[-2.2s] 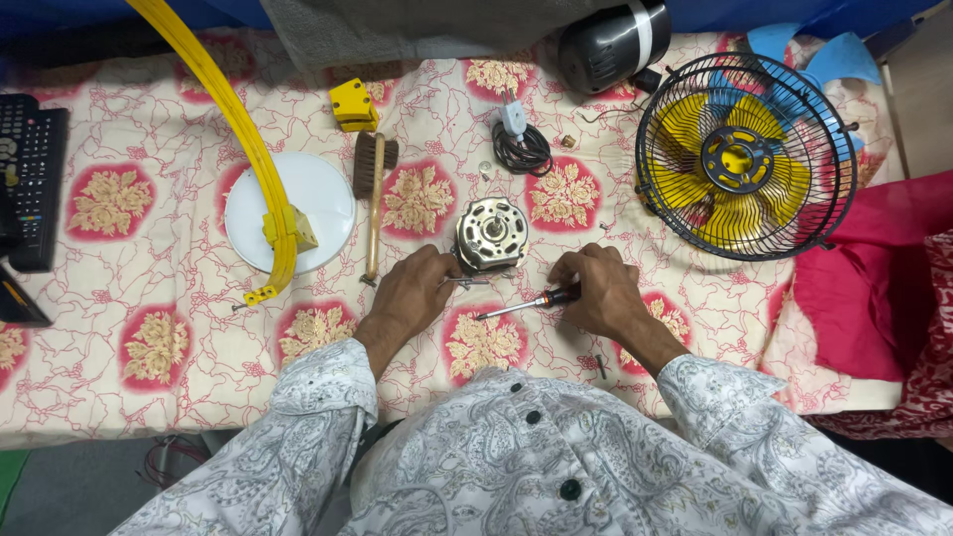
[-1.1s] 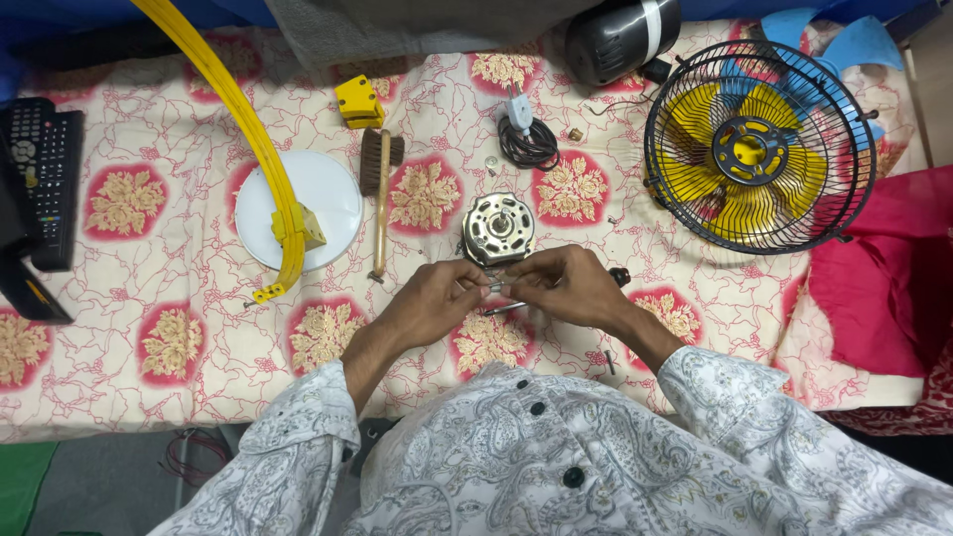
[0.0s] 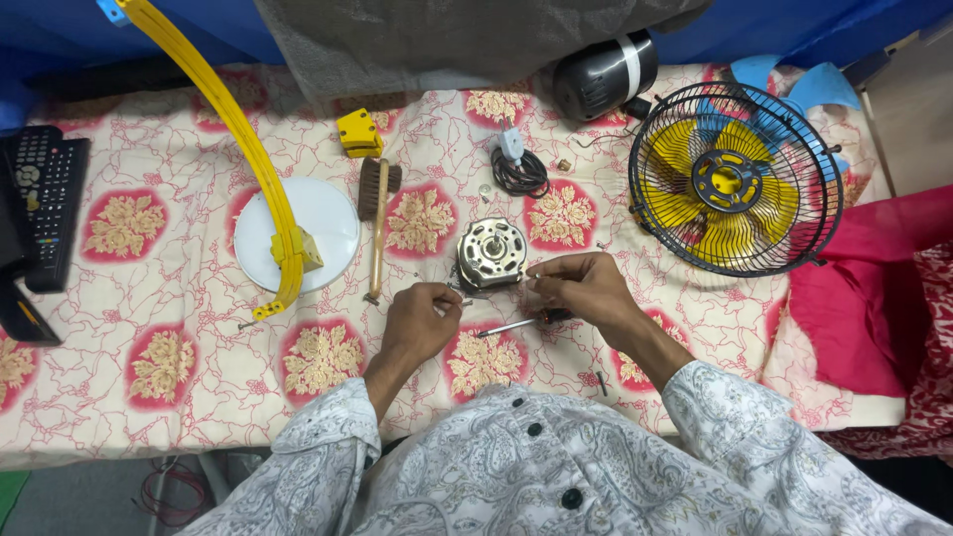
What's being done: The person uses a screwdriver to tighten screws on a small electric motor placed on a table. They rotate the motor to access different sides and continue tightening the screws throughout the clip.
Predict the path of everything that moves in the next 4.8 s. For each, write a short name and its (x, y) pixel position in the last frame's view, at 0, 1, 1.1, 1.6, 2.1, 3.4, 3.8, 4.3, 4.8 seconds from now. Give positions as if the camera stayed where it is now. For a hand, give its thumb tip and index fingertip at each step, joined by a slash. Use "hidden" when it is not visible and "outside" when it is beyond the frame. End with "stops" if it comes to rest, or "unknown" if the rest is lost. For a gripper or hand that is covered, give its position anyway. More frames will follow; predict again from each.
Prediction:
small metal electric motor: (491, 255) (492, 253) (492, 253) (495, 253) (494, 250) (498, 233) (504, 236) (499, 243) (498, 255)
left hand: (457, 307)/(457, 302) (502, 267)/(461, 241) (503, 266)/(461, 241) (507, 265)/(462, 249) (503, 262)/(470, 253) (500, 218)/(486, 243) (515, 222)/(473, 230) (507, 223)/(466, 236) (509, 223)/(470, 240)
right hand: (535, 282)/(529, 275) (530, 285)/(528, 272) (529, 284)/(523, 270) (531, 286)/(526, 274) (528, 287)/(523, 275) (519, 235)/(543, 220) (534, 238)/(530, 224) (505, 251)/(520, 231) (488, 294)/(532, 234)

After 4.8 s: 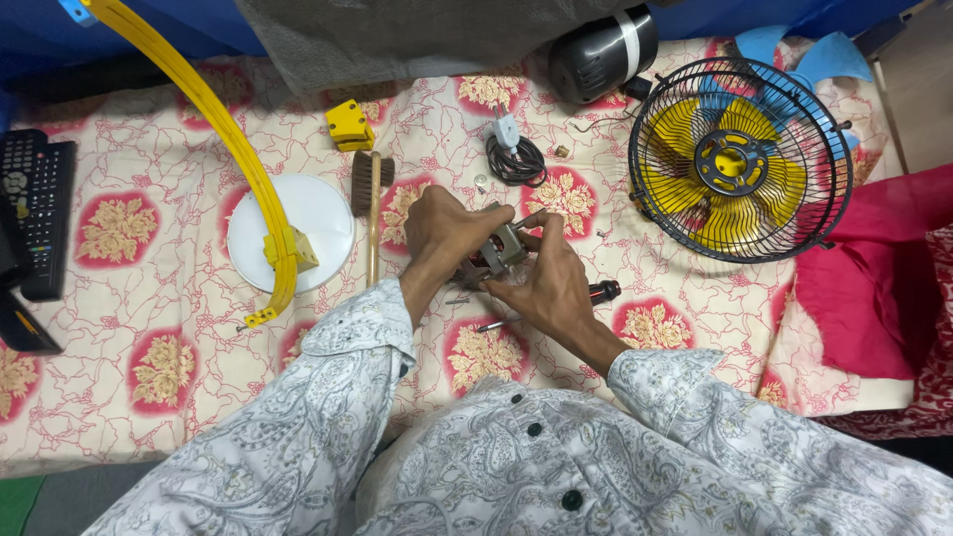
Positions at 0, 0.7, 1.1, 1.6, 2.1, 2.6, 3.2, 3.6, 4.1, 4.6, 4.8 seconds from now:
small metal electric motor: (497, 246) (497, 231) (499, 228) stops
long thin metal screw: hidden hidden hidden hidden (541, 265) (522, 261) hidden hidden hidden hidden hidden
left hand: (508, 213)/(468, 231) (498, 203)/(477, 200) (475, 236)/(476, 210) (440, 260)/(448, 234) (453, 281)/(454, 265) (460, 280)/(454, 278) (480, 253)/(469, 251) (480, 245)/(474, 243) stops
right hand: (488, 285)/(531, 224) (505, 277)/(532, 225) (504, 276)/(535, 239) (522, 270)/(531, 273) (546, 269)/(559, 265) (527, 264)/(535, 251) (508, 246)/(510, 245) (507, 247)/(509, 247) stops

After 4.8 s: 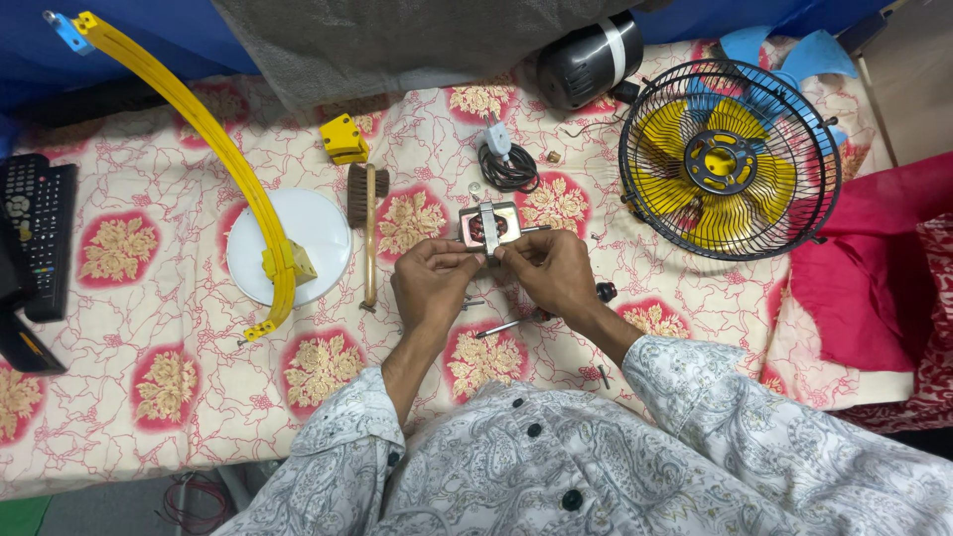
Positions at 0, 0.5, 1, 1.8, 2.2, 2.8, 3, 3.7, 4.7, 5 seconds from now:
right hand: (502, 254)/(503, 257) (502, 253)/(502, 255) (503, 253)/(503, 254) (502, 251)/(503, 255) (503, 252)/(502, 255) (503, 253)/(504, 253) (504, 252)/(504, 251) (502, 250)/(501, 252) (547, 331)/(524, 304) (523, 284)/(522, 267)

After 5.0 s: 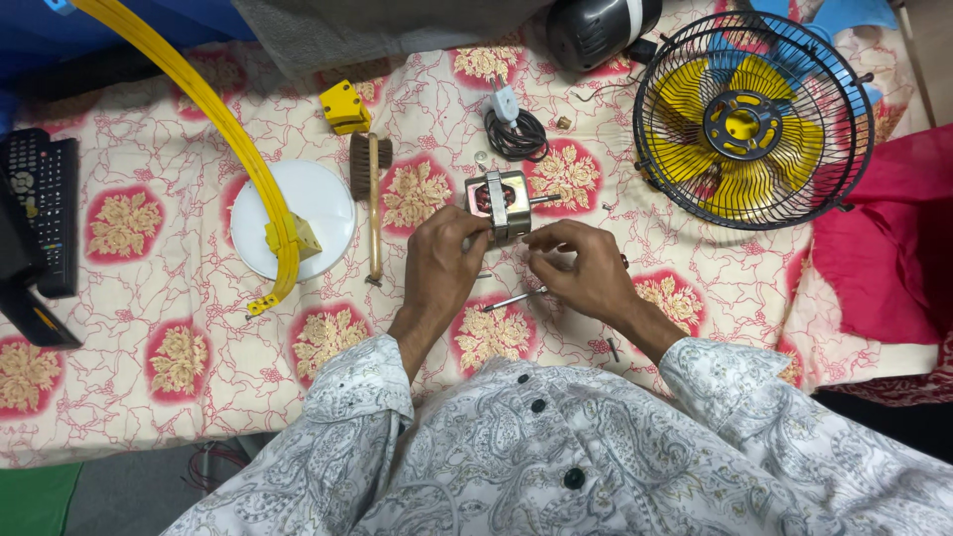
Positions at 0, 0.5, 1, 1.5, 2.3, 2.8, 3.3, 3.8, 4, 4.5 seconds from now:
screwdriver with red and black handle: (551, 287) (551, 287) (551, 287) (551, 287) (596, 239) (596, 220) (590, 220) (592, 221) (592, 220) (592, 208)
right hand: (532, 257)/(531, 240) (507, 224)/(508, 224) (508, 221)/(508, 222) (532, 232)/(527, 227) (630, 246)/(622, 228) (633, 226)/(624, 208) (617, 229)/(615, 211) (617, 229)/(618, 215) (619, 227)/(615, 211) (626, 215)/(624, 197)

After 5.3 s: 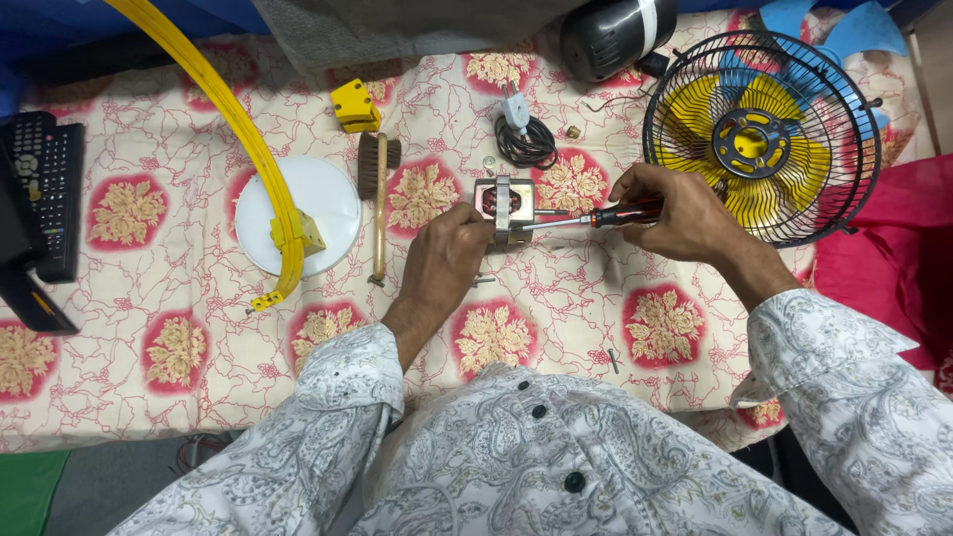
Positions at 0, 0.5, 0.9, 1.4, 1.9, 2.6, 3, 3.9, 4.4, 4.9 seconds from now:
screwdriver with red and black handle: (596, 219) (589, 220) (590, 219) (590, 221) (589, 220) (587, 221) (589, 218) (573, 225) (536, 200) (539, 199)
left hand: (477, 234)/(488, 234) (480, 232)/(473, 211) (476, 232)/(471, 219) (476, 234)/(471, 219) (477, 235)/(472, 217) (476, 236)/(473, 217) (477, 238)/(472, 219) (479, 240)/(475, 224) (483, 239)/(481, 228) (493, 236)/(494, 226)
right hand: (627, 233)/(620, 201) (616, 237)/(616, 200) (622, 238)/(616, 208) (618, 241)/(622, 207) (613, 243)/(618, 214) (618, 234)/(615, 222) (619, 235)/(620, 224) (557, 244)/(570, 253) (516, 229)/(540, 228) (522, 223)/(535, 222)

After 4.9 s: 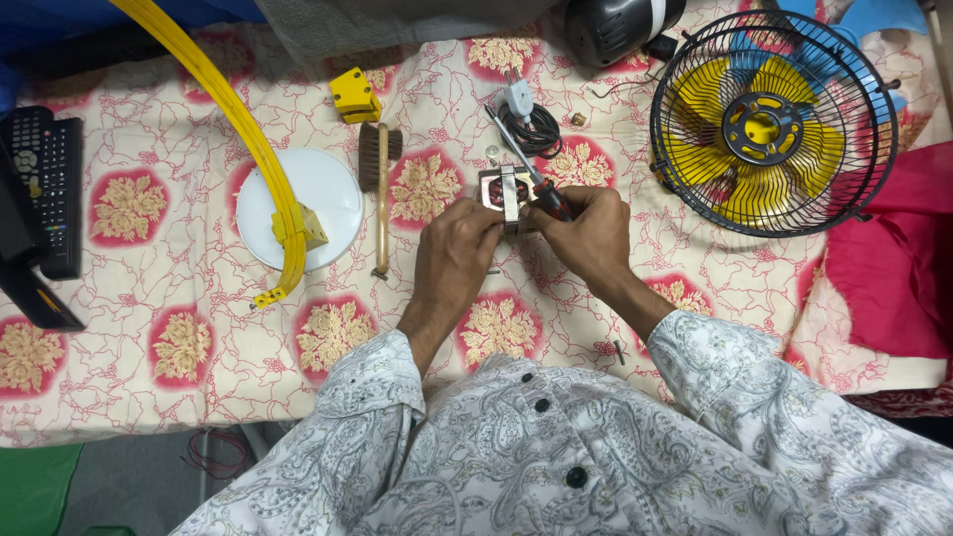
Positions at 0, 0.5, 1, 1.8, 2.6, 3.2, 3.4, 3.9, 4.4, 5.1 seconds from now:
screwdriver with red and black handle: (543, 189) (521, 192) (520, 189) (515, 189) (516, 190) (599, 213) (598, 211) (599, 212) (596, 215) (598, 204)
right hand: (526, 213)/(539, 212) (519, 217)/(527, 217) (511, 222)/(532, 225) (510, 221)/(528, 227) (511, 225)/(519, 229) (617, 230)/(602, 208) (618, 228)/(599, 206) (618, 230)/(599, 209) (622, 230)/(617, 205) (628, 220)/(621, 188)

